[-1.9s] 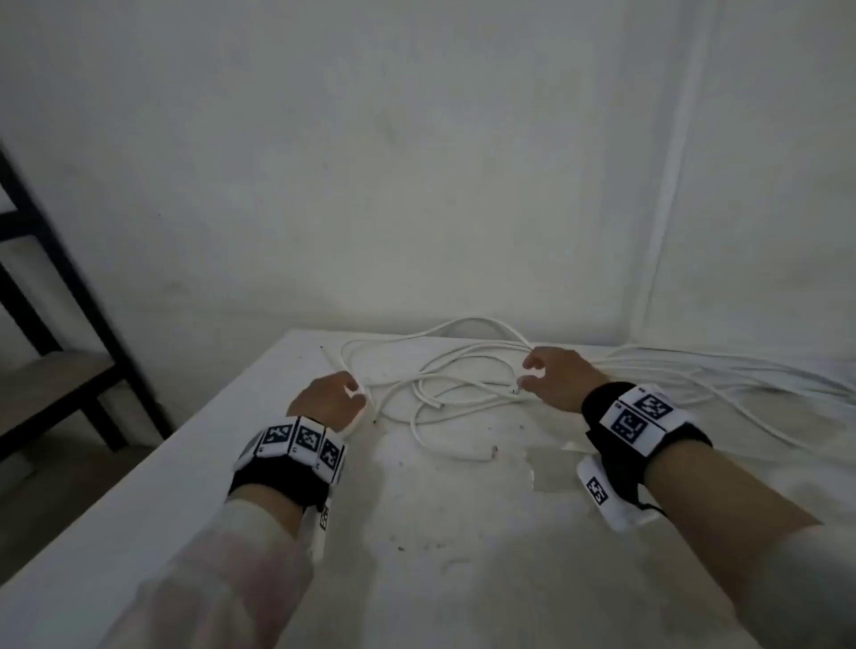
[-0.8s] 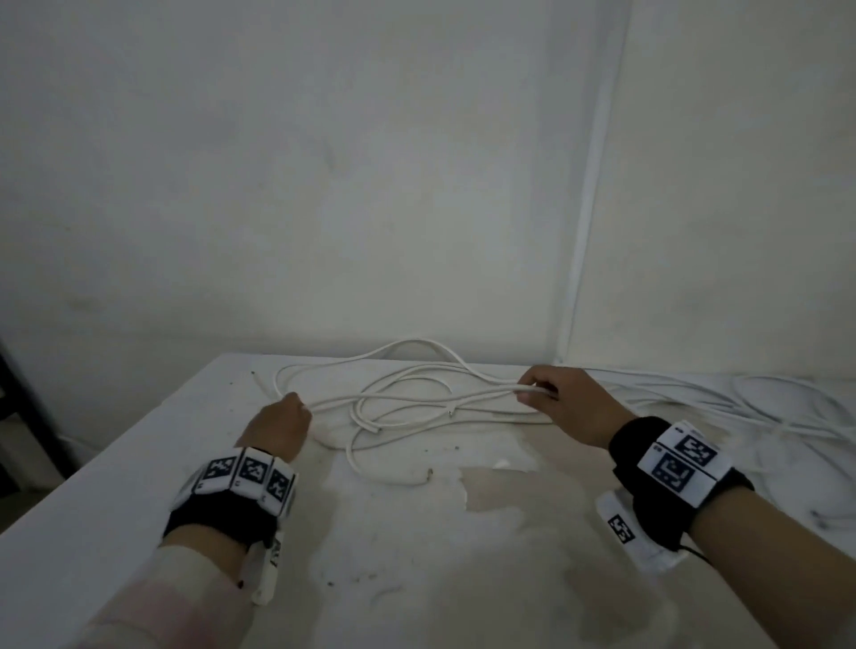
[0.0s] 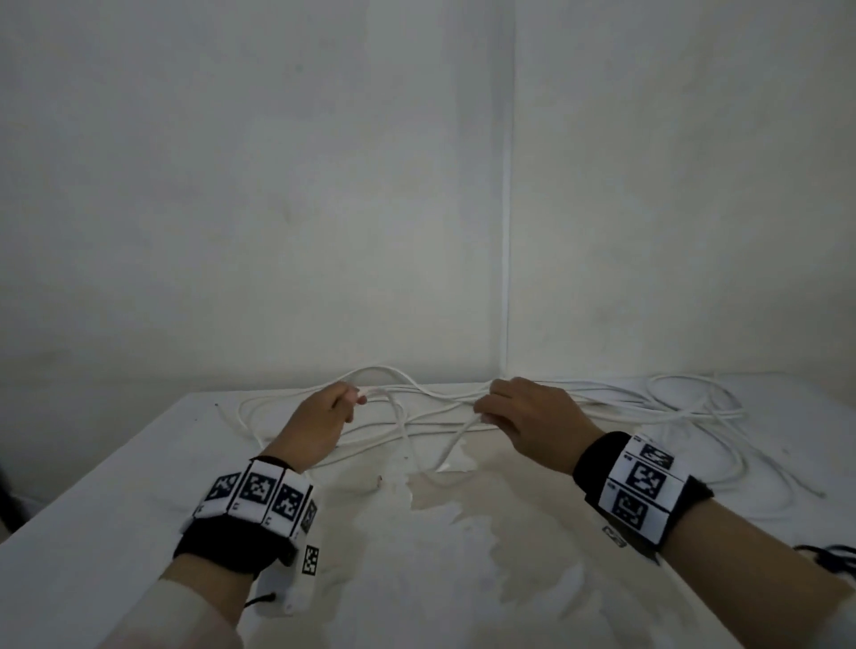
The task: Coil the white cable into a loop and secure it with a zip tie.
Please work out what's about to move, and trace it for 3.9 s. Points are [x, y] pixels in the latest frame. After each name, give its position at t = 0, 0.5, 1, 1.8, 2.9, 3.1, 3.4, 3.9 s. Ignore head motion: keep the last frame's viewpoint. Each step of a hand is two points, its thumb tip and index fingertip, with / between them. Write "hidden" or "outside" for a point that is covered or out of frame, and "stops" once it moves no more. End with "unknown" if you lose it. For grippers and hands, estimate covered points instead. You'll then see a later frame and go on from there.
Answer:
white cable: [435, 428] [465, 428] [485, 430] [475, 429] [473, 419] [486, 413] [487, 415] [471, 419]
left hand: [352, 387]/[367, 404] [451, 377]/[469, 417] [483, 389]/[490, 420] [468, 382]/[477, 411] [441, 383]/[457, 395] [420, 391]/[446, 406] [463, 413]/[452, 410] [448, 399]/[448, 407]
right hand: [486, 413]/[482, 423] [494, 357]/[478, 356] [524, 367]/[506, 370] [544, 367]/[529, 371] [486, 369]/[482, 397] [504, 363]/[497, 389] [504, 361]/[506, 387] [491, 376]/[493, 398]

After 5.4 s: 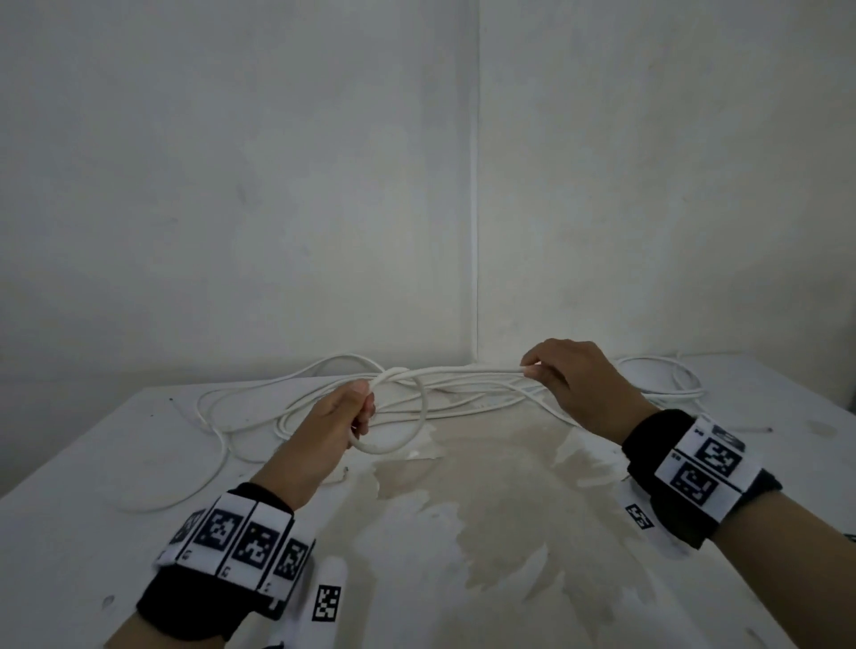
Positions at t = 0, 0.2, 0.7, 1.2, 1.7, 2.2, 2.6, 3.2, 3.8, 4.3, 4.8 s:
white cable: [397, 403] [380, 400] [360, 393] [402, 383] [420, 415] [421, 425] [391, 399] [367, 401] [324, 373] [400, 429] [420, 417]
left hand: [361, 375]/[368, 413] [338, 375]/[347, 410] [330, 363]/[338, 393] [380, 363]/[391, 390] [400, 386]/[410, 413] [414, 391]/[405, 425] [363, 358]/[361, 387] [338, 364]/[326, 394] [291, 339]/[292, 365] [383, 369]/[397, 425] [394, 363]/[389, 404]
right hand: [525, 361]/[526, 375] [547, 341]/[544, 351] [511, 376]/[498, 378] [421, 404]/[404, 416] [430, 381]/[421, 384] [433, 367]/[429, 375] [432, 368]/[424, 375] [449, 373]/[437, 363] [436, 449]/[405, 435] [395, 410]/[406, 412] [430, 353]/[431, 376]

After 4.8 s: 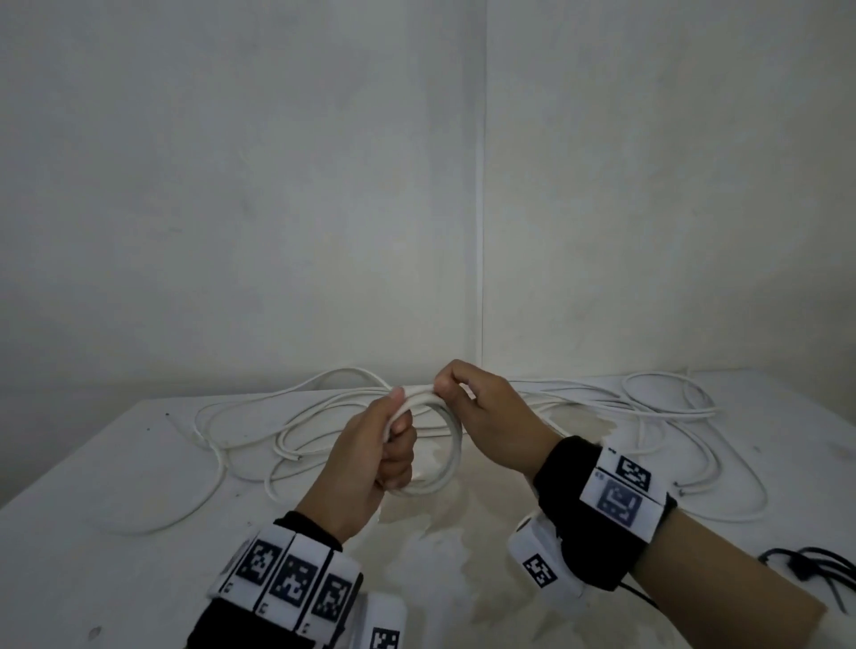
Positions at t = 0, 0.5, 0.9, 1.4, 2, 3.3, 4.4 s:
white cable: [424, 442] [423, 429] [428, 431] [446, 437] [434, 414] [462, 448] [456, 441]
left hand: [398, 384]/[393, 429] [387, 381]/[398, 424] [392, 388]/[409, 425] [421, 395]/[426, 430] [406, 367]/[393, 404] [447, 379]/[442, 433] [424, 384]/[427, 425]
right hand: [435, 374]/[437, 399] [439, 381]/[439, 407] [448, 384]/[444, 411] [447, 378]/[446, 396] [471, 364]/[454, 394] [462, 378]/[438, 398] [474, 375]/[480, 405]

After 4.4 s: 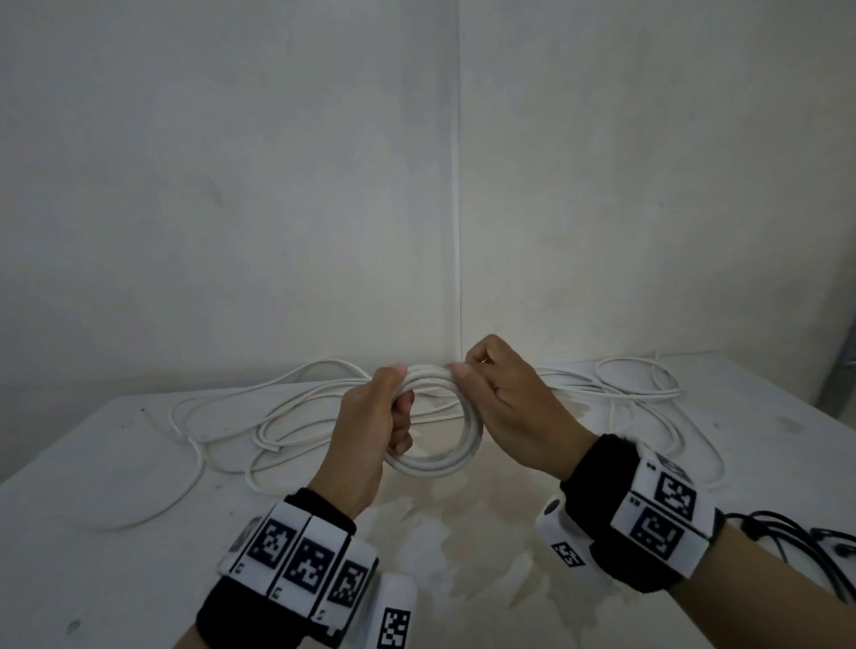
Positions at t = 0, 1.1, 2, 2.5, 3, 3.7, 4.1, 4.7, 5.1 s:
white cable: [433, 422] [428, 423] [442, 415] [478, 426] [509, 429] [625, 465] [667, 487] [623, 473] [551, 449]
black zip tie: hidden hidden hidden hidden hidden [817, 579] [813, 581] [764, 492] [626, 477]
left hand: [402, 368]/[404, 406] [398, 370]/[396, 409] [422, 369]/[438, 382] [460, 376]/[464, 400] [486, 373]/[491, 407] [599, 403]/[609, 438] [644, 423]/[655, 456] [599, 414]/[611, 446] [522, 399]/[537, 428]
right hand: [449, 358]/[456, 387] [431, 398]/[427, 401] [457, 367]/[435, 379] [470, 375]/[462, 383] [523, 367]/[497, 370] [721, 435]/[692, 420] [785, 578]/[803, 573] [737, 481]/[742, 487] [590, 455]/[590, 454]

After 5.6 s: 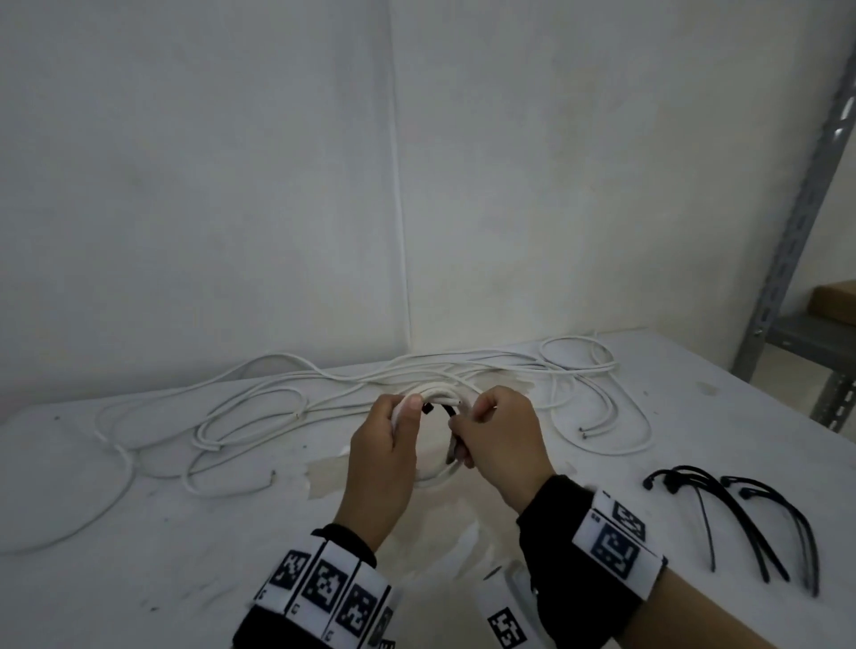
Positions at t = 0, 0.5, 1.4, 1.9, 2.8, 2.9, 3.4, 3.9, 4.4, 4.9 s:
white cable: [431, 432] [418, 434] [398, 433] [403, 450] [399, 448] [398, 445] [402, 447] [421, 464] [424, 461] [406, 464]
black zip tie: [452, 426] [426, 427] [385, 406] [384, 400] [383, 401] [379, 388] [383, 408] [415, 384] [426, 362] [405, 363]
left hand: [413, 394]/[424, 408] [396, 387]/[406, 369] [374, 383]/[386, 376] [372, 383]/[397, 393] [376, 385]/[396, 388] [377, 383]/[396, 383] [379, 386]/[393, 378] [408, 400]/[422, 408] [420, 396]/[426, 402] [402, 393]/[409, 404]
right hand: [456, 421]/[476, 418] [425, 415]/[451, 421] [393, 428]/[380, 427] [392, 408]/[393, 419] [385, 394]/[387, 414] [383, 388]/[386, 405] [394, 371]/[388, 382] [415, 335]/[417, 349] [420, 357]/[428, 379] [408, 365]/[409, 386]

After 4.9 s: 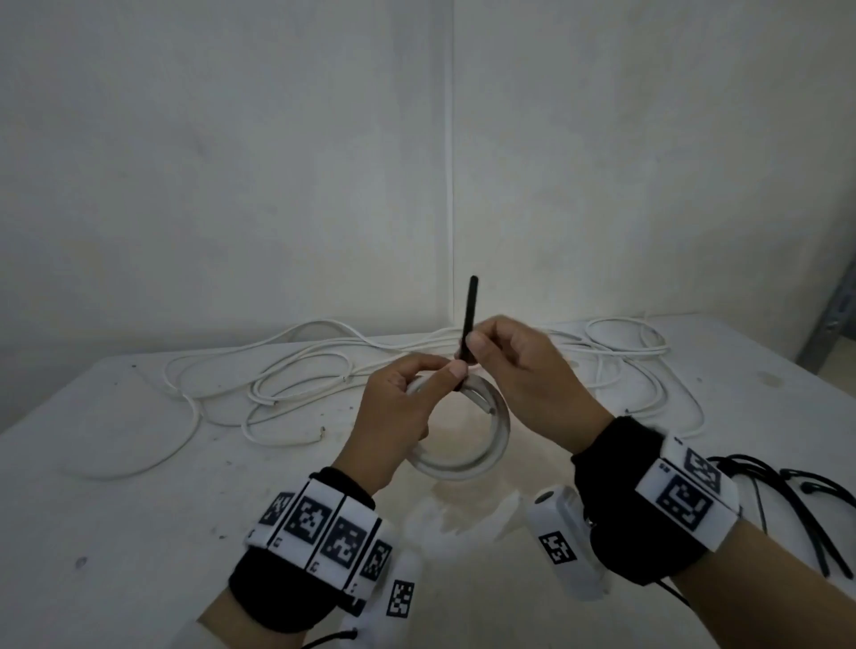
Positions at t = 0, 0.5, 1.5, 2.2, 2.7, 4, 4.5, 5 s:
white cable: [459, 426] [455, 394] [235, 456] outside outside stops
black zip tie: [468, 325] [445, 310] [262, 383] [32, 477] [24, 491] [40, 485] stops
left hand: [457, 358]/[463, 369] [419, 378]/[435, 375] [207, 429]/[212, 415] outside outside [255, 400]/[251, 390] [188, 409]/[169, 404] [198, 353]/[199, 362]
right hand: [464, 330]/[465, 351] [479, 337]/[482, 372] [274, 416]/[281, 388] [223, 446]/[250, 424] [253, 437]/[276, 416] [363, 383]/[374, 369] [380, 360]/[383, 345] [390, 301]/[393, 310]

